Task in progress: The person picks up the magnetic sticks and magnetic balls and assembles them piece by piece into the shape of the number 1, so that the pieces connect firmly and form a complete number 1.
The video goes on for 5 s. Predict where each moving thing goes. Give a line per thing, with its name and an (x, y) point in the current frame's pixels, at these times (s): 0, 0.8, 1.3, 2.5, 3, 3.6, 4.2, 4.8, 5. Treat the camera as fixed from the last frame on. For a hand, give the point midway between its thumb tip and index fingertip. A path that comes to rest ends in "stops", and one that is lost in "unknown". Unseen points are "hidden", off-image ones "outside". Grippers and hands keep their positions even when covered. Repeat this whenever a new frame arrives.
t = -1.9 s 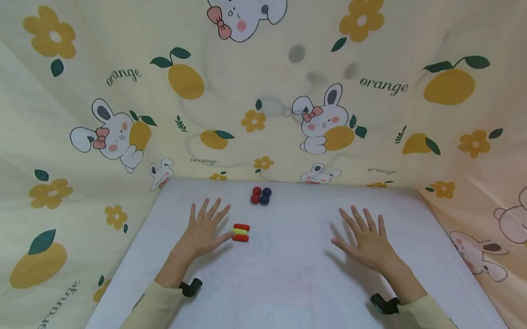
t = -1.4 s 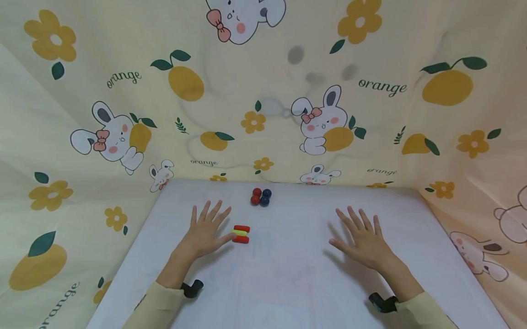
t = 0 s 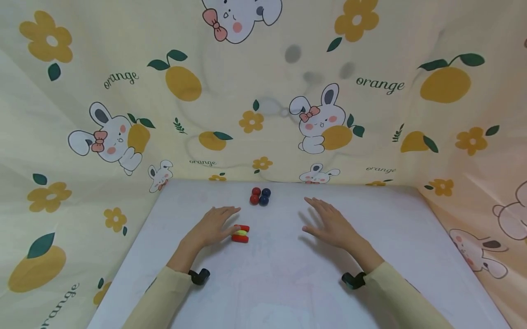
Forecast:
red magnetic stick: (242, 228) (242, 228) (242, 228) (243, 228) (243, 226) (243, 219) (243, 217) (245, 217) (247, 217)
right hand: (309, 214) (294, 211) (286, 209) (273, 203) stops

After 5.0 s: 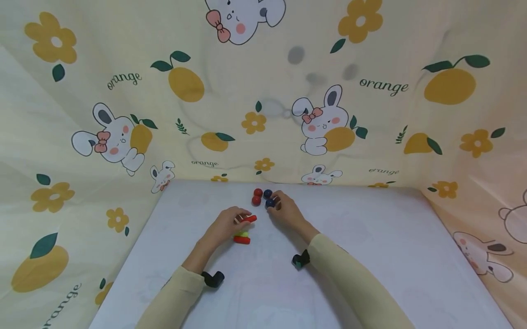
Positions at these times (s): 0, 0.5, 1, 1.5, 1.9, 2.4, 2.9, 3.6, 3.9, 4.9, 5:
red magnetic stick: (249, 218) (257, 219) (267, 223) (275, 227) (280, 230) (282, 230) stops
blue magnetic ball: (270, 203) (275, 204) (281, 205) (283, 211) stops
left hand: (256, 221) (262, 222) (274, 225) (282, 228) (286, 230) (288, 229) (289, 227) (289, 225) (289, 225) (267, 206) (265, 205)
right hand: (274, 203) (279, 203) (284, 205) (288, 209) stops

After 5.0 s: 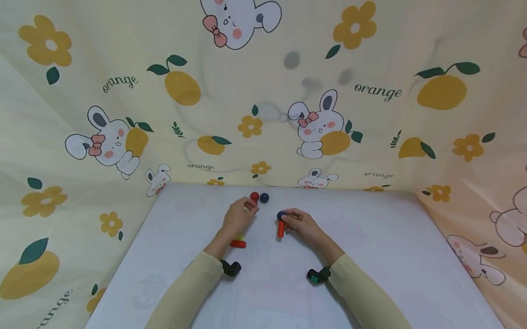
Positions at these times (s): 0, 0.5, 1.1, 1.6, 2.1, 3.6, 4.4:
red magnetic ball: (252, 204) (252, 204) (253, 203) (253, 203) (251, 206) (264, 224) (272, 240)
left hand: (262, 208) (258, 204) (258, 204) (258, 204) (256, 207) (270, 225) (278, 240)

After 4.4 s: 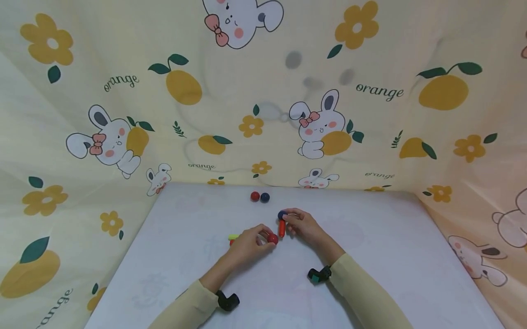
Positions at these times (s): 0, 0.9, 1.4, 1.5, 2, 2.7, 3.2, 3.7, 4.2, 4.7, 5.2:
right hand: (288, 214) (288, 214) (288, 215) (288, 215) (288, 214) (287, 215) (287, 215) (288, 213) (290, 215) (291, 223) (289, 228)

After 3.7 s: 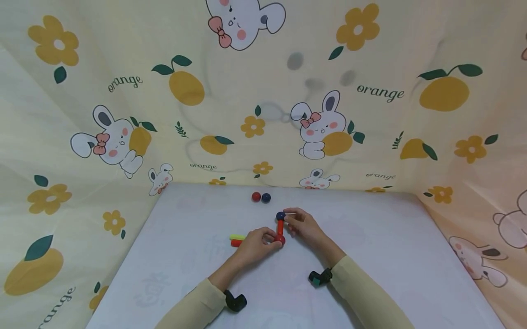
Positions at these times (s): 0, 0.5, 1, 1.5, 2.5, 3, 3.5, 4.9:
left hand: (284, 241) (284, 239) (284, 237) (283, 236) (284, 235) (283, 235) (274, 229) (248, 232)
right hand: (289, 214) (291, 216) (292, 223) (290, 228) (286, 233) (286, 234) (286, 233) (288, 229)

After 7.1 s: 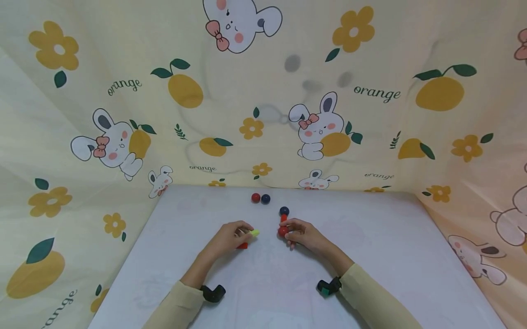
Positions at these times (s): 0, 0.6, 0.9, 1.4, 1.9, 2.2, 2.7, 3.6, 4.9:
yellow magnetic stick: (252, 234) (263, 239) (267, 242) (274, 246) (280, 244) stops
left hand: (258, 234) (269, 239) (273, 243) (279, 247) (284, 245) (285, 245) (285, 245) (287, 244) (278, 227)

